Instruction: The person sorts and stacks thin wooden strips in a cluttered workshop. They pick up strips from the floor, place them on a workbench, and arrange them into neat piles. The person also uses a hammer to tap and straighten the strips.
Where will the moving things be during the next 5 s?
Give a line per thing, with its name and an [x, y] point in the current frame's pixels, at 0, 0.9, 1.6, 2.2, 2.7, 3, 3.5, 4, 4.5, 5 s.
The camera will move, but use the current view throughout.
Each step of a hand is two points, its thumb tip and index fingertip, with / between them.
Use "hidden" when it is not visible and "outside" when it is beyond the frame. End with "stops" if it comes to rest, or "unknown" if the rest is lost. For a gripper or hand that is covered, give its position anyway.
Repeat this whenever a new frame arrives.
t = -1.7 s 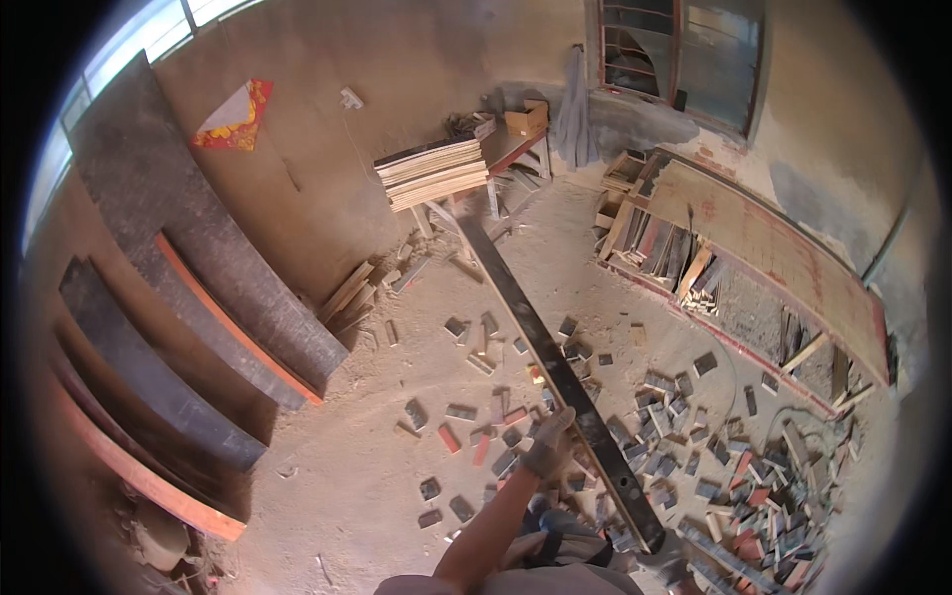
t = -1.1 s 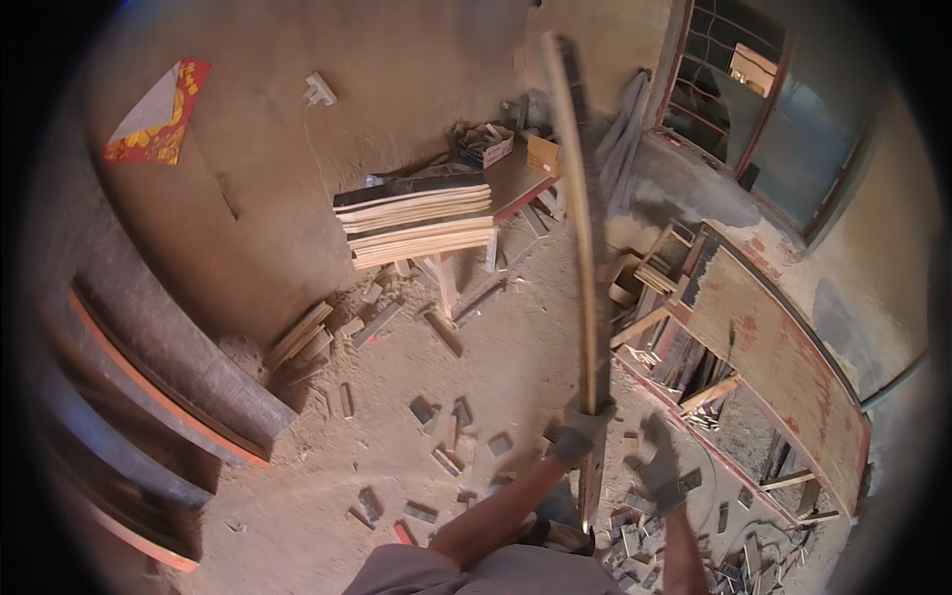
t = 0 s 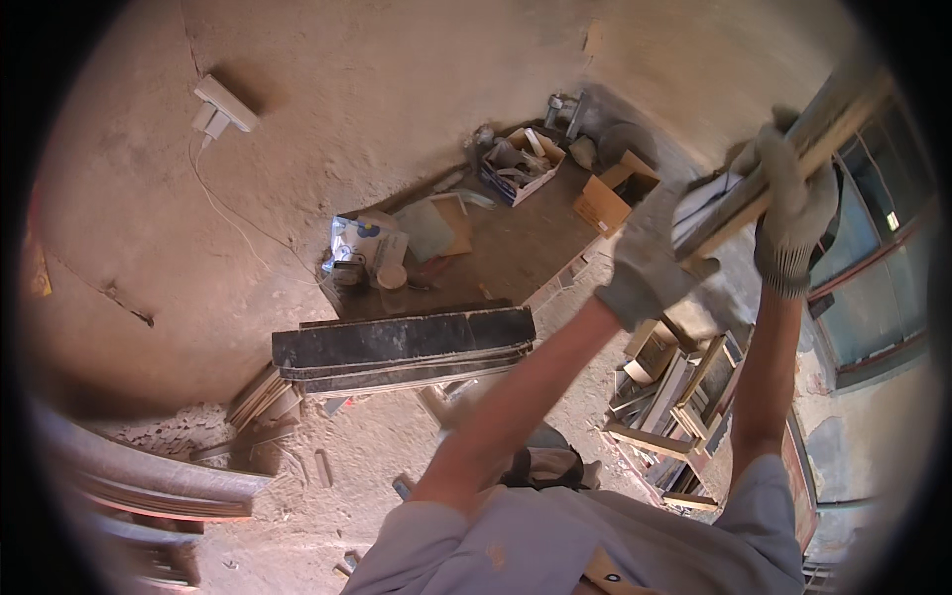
bundle of black wooden strips: [788, 156] [451, 53] hidden hidden hidden hidden hidden hidden hidden hidden
left hand: [705, 262]/[677, 184] [399, 504]/[387, 518] [510, 549]/[514, 546] outside outside outside outside unknown
right hand: [765, 128]/[773, 113] [429, 51]/[449, 41] [321, 409]/[308, 394] [344, 564]/[341, 558] outside outside unknown

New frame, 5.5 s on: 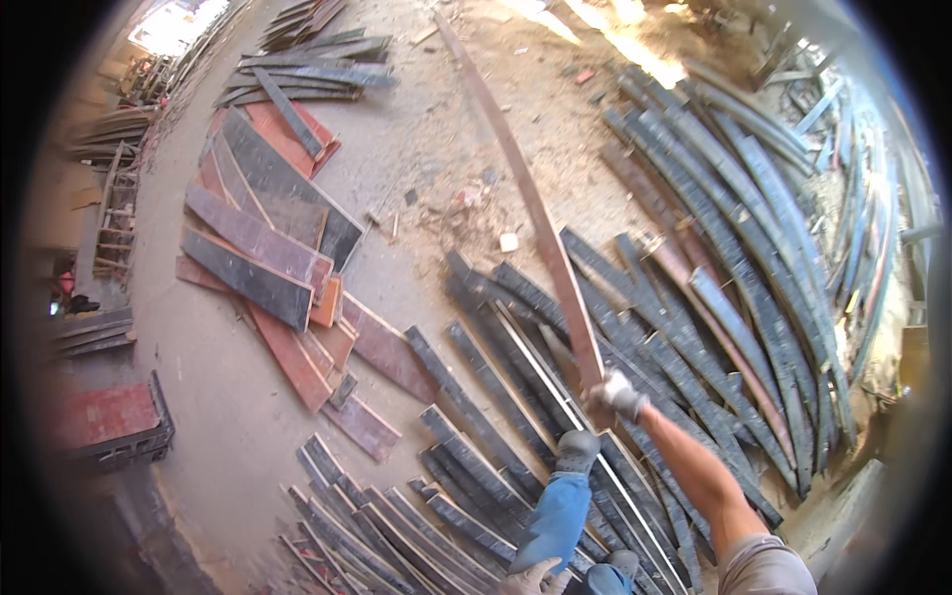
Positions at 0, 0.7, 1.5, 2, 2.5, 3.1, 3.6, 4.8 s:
long orange wooden strip: [533, 201] [832, 360] [927, 263] [916, 268] [883, 193] [829, 165] [845, 181] [840, 177]
black wooden strip: hidden hidden [888, 199] [888, 199] [888, 199] [888, 199] [863, 194] [806, 148]
left hand: [567, 575]/[555, 563] [753, 361]/[752, 383] unknown
right hand: [586, 394]/[584, 388] outside outside unknown

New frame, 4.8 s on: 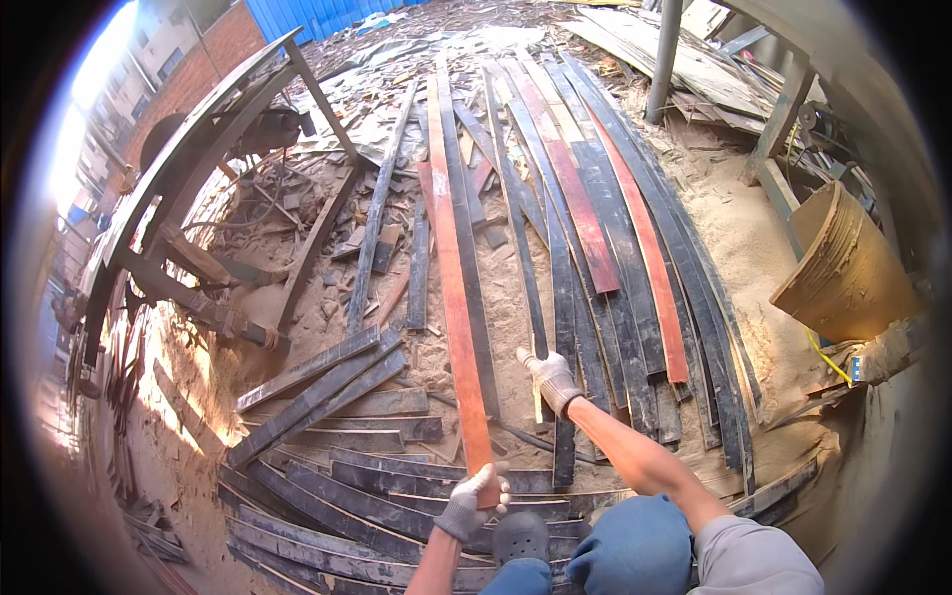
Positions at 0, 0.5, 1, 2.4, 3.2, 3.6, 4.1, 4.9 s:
long orange wooden strip: [452, 275] [469, 274] [465, 258] [445, 224] outside outside outside [460, 174]
narrow black wooden strip: [519, 238] [512, 252] [492, 273] [598, 215] [856, 110] [903, 205] hidden [869, 141]
left hand: [487, 465]/[504, 468] [521, 455]/[536, 459] [495, 451]/[547, 461] [485, 459]/[504, 464] [533, 267]/[576, 304] [620, 244]/[649, 269] [570, 219]/[627, 254] [539, 493]/[571, 509]
right hand: [521, 357]/[526, 365] [540, 432]/[571, 416] [515, 434]/[534, 425] [693, 457]/[708, 447] unknown

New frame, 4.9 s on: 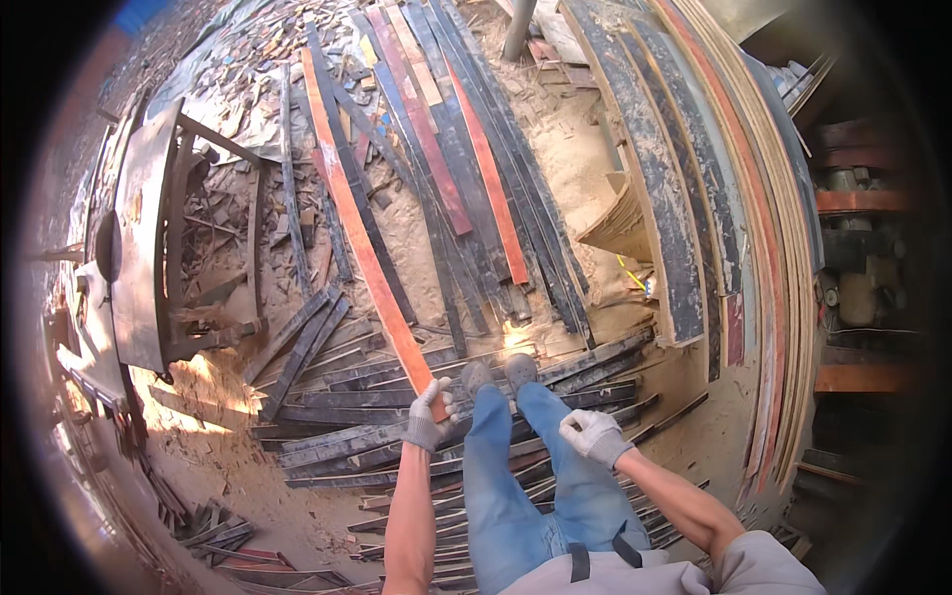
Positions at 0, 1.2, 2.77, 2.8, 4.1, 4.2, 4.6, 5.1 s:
long orange wooden strip: [354, 231] [395, 226] [442, 287] stops
thin dark wooden strip: [533, 208] [518, 199] [524, 272] stops
wide glossy black wooden strip: [439, 245] [439, 245] [455, 270] [455, 271] [438, 260] [447, 273] [456, 276] [456, 278]
left hand: [431, 379]/[447, 382] [476, 329]/[480, 329] [486, 345]/[482, 336] [485, 344]/[481, 336] [457, 337]/[488, 327] [454, 337]/[490, 326] [481, 308]/[488, 307] [482, 308]/[489, 315]
right hand: [564, 428]/[566, 429] [543, 313]/[546, 309] [476, 308]/[475, 318] [477, 309]/[476, 320] [489, 349]/[490, 355] [487, 350]/[492, 355] [494, 330]/[498, 338] [495, 327]/[503, 337]

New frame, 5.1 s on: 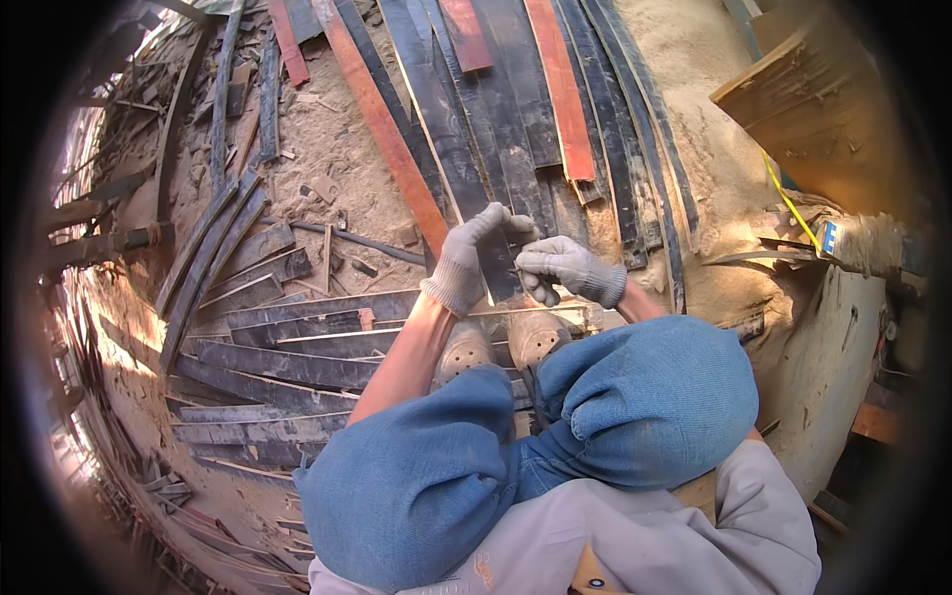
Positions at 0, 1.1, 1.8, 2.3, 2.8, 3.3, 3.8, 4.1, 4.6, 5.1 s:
wide glossy black wooden strip: [443, 126] [457, 134] [465, 133] [474, 133] [472, 138] [470, 134] [466, 129] [466, 130] [469, 120] [460, 122]
left hand: [495, 208]/[508, 225] [501, 199]/[524, 209] [506, 192]/[532, 201] [520, 184]/[539, 198] [519, 190]/[538, 205] [506, 185]/[536, 197] [518, 192]/[538, 200] [524, 207]/[531, 212] [509, 174]/[533, 190] [497, 179]/[524, 192]
right hand: [518, 258]/[533, 283] [525, 265]/[538, 280] [541, 253]/[535, 243] [545, 239]/[537, 254] [546, 254]/[555, 261] [531, 251]/[546, 258] [526, 269]/[548, 266] [507, 301]/[556, 276] [556, 235]/[571, 227] [523, 241]/[533, 240]

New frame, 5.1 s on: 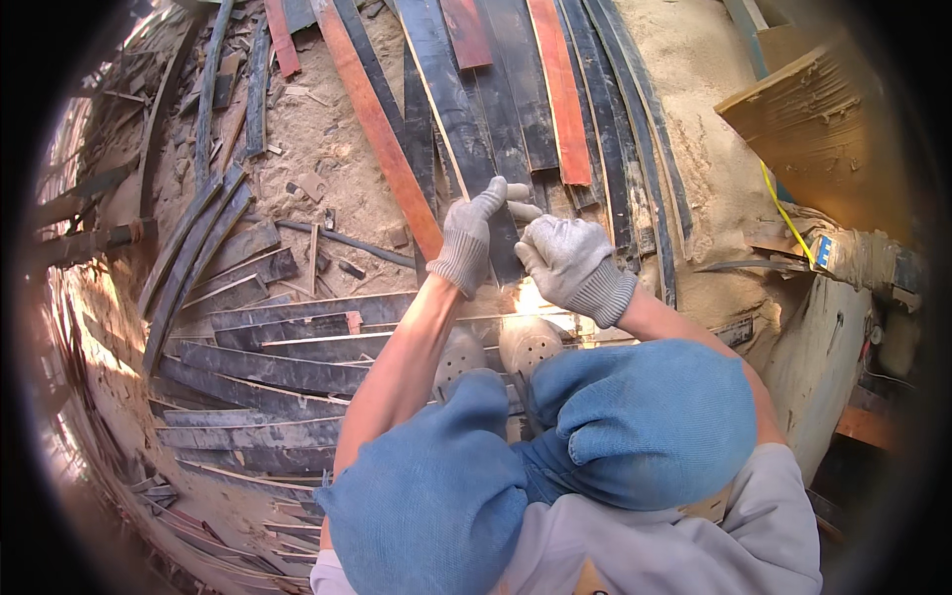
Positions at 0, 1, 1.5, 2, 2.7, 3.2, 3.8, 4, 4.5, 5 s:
wide glossy black wooden strip: [455, 119] [457, 105] [434, 71] [412, 110] [434, 136] [445, 111] [447, 107] [405, 60] [122, 351] hidden
left hand: [495, 181]/[522, 195] [459, 143]/[529, 145] [459, 129]/[475, 162] [458, 232]/[474, 194] [492, 256]/[513, 216] [505, 195]/[507, 185] [467, 175]/[498, 192] [424, 150]/[461, 156] outside/[219, 594] unknown
right hand: [522, 247]/[533, 247] [522, 221]/[525, 208] [509, 242]/[515, 228] [499, 318]/[502, 301] [517, 321]/[533, 309] [511, 278]/[528, 302] [514, 270]/[510, 264] [524, 193]/[521, 119] unknown

